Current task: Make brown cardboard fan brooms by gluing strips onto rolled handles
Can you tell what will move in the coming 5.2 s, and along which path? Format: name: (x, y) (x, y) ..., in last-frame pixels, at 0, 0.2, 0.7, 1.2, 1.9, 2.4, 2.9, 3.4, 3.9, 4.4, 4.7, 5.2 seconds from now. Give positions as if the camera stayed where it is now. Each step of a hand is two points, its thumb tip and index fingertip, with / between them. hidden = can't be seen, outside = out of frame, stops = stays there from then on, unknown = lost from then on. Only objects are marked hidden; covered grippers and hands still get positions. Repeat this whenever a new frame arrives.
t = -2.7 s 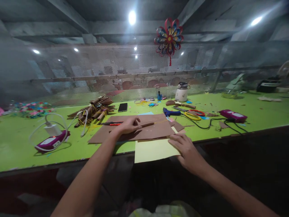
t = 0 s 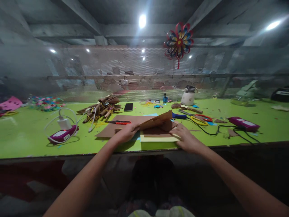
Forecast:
brown cardboard offcut: (156, 133) (156, 133) (156, 135) (158, 140) (157, 145) (157, 140) (159, 140) (160, 141) (160, 140) (161, 143) stops
rectangular brown cardboard piece: hidden hidden hidden hidden hidden hidden hidden hidden hidden (183, 128) (185, 127) (200, 120)
small brown cardboard strip: (182, 128) (182, 128) (182, 128) (182, 128) (182, 128) (182, 128) (182, 128) (182, 128) (182, 128) (182, 126) (184, 126) (195, 117)
left hand: (140, 128)/(141, 131) (140, 128)/(141, 130) (139, 128)/(141, 130) (139, 128)/(142, 130) (141, 137)/(146, 134) (143, 131)/(142, 134) (138, 125)/(136, 129) (138, 125)/(136, 128) (139, 125)/(136, 128) (138, 125)/(136, 128) (139, 125)/(137, 129) (140, 127)/(139, 130)
right hand: (177, 138)/(169, 133) (179, 144)/(171, 137) (160, 138)/(159, 140) (165, 149)/(158, 146) (167, 152)/(161, 151) (163, 147)/(157, 144) (169, 147)/(162, 145) (177, 147)/(168, 143) (170, 148)/(165, 144) (182, 131)/(180, 130) (191, 126)/(189, 129) (210, 119)/(207, 117)

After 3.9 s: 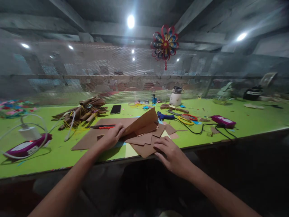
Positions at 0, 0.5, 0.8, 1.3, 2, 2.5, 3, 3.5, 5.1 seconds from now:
large brown cardboard sheet: (137, 125) (137, 125) (137, 126) (138, 127) (135, 132) stops
rectangular brown cardboard piece: hidden (171, 129) (173, 129) (187, 121) (167, 120) (181, 125) (194, 145) (178, 179) (172, 149)
small brown cardboard strip: (170, 129) (171, 128) (172, 128) (182, 118) (161, 115) (175, 118) (186, 135) (165, 154) (155, 192)
left hand: (125, 130)/(122, 134) (125, 130)/(122, 134) (125, 130)/(123, 135) (126, 132)/(126, 135) (127, 135)/(129, 129) (140, 149)/(145, 134) (150, 161)/(150, 144) (158, 146)/(157, 140) (144, 179)/(149, 179)
right hand: (158, 153)/(153, 149) (170, 133)/(169, 132) (178, 128)/(177, 131) (195, 120)/(192, 118) (172, 117)/(171, 115) (185, 120)/(184, 119) (196, 136)/(195, 140) (180, 153)/(179, 162) (180, 144)/(177, 142)

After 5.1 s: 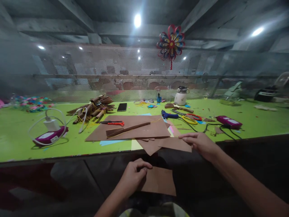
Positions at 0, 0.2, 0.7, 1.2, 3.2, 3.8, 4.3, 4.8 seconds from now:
brown cardboard fan broom: (129, 128) (129, 128) (129, 128) (129, 128) (128, 121) (127, 124) (127, 127) (127, 131)
rectangular brown cardboard piece: (174, 143) (170, 139) (168, 134) (168, 136) hidden hidden hidden hidden
small brown cardboard strip: (157, 181) (157, 182) (161, 184) (156, 177) (144, 131) (138, 130) (140, 134) (140, 135)
left hand: (147, 169)/(152, 170) (148, 170)/(153, 172) (150, 172)/(155, 173) (144, 166)/(149, 166) (131, 123)/(132, 124) (129, 125)/(130, 126) (132, 129)/(131, 130) (131, 130)/(131, 134)
right hand: (182, 140)/(179, 138) (176, 136)/(174, 133) (171, 130)/(168, 129) (176, 126)/(175, 126) (143, 127)/(141, 126) (140, 130)/(139, 129) (141, 131)/(138, 130) (142, 122)/(142, 121)

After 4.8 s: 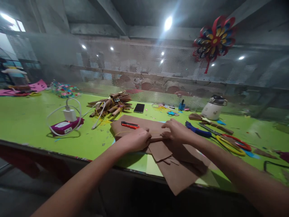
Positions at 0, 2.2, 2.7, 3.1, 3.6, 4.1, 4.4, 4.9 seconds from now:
left hand: (149, 140)/(148, 143) (151, 137)/(148, 139) (151, 138)/(149, 140) (150, 137)/(149, 139) (149, 136)/(147, 140) (153, 136)/(152, 137) (152, 136)/(153, 138) (151, 136)/(153, 135)

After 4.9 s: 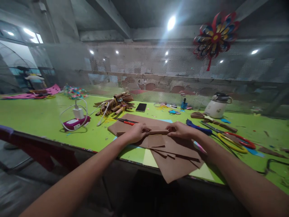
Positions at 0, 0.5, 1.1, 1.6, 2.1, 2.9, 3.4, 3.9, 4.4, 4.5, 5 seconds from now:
small brown cardboard strip: (156, 140) (156, 141) (156, 143) (155, 142) (153, 142) (153, 134) (153, 136) (152, 136) stops
right hand: (169, 135)/(166, 133) (173, 134)/(166, 133) (168, 142)/(160, 137) (162, 145)/(165, 149) (160, 149)/(156, 150) (159, 130)/(160, 133) (158, 131)/(158, 134) (158, 133)/(156, 134) (159, 138)/(158, 138) (158, 139)/(158, 139) (156, 139)/(157, 141)

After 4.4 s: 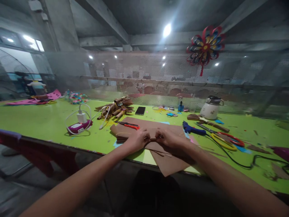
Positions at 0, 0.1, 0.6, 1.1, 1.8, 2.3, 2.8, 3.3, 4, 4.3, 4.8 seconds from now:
brown cardboard fan broom: (144, 139) (144, 139) (144, 139) (144, 138) (144, 137) (144, 134) (144, 133) (144, 131) (146, 123) (146, 123) (154, 104)
small brown cardboard strip: (153, 139) (153, 139) (152, 139) (153, 138) (153, 137) (152, 135) (152, 133) (152, 131) (158, 124) (157, 124) (163, 115)
left hand: (150, 139)/(148, 140) (151, 140)/(149, 140) (154, 139)/(150, 140) (151, 136)/(148, 140) (149, 134)/(149, 135) (150, 134)/(147, 137) (148, 133)/(146, 135) (149, 132)/(145, 132) (152, 125)/(151, 126) (153, 124)/(151, 126) (158, 113)/(160, 112)
right hand: (157, 139)/(157, 139) (157, 140)/(157, 140) (155, 140)/(156, 142) (156, 138)/(158, 139) (157, 135)/(158, 139) (159, 135)/(158, 137) (158, 132)/(157, 134) (157, 133)/(156, 133) (161, 128)/(164, 131) (162, 127)/(162, 128) (166, 115)/(165, 120)

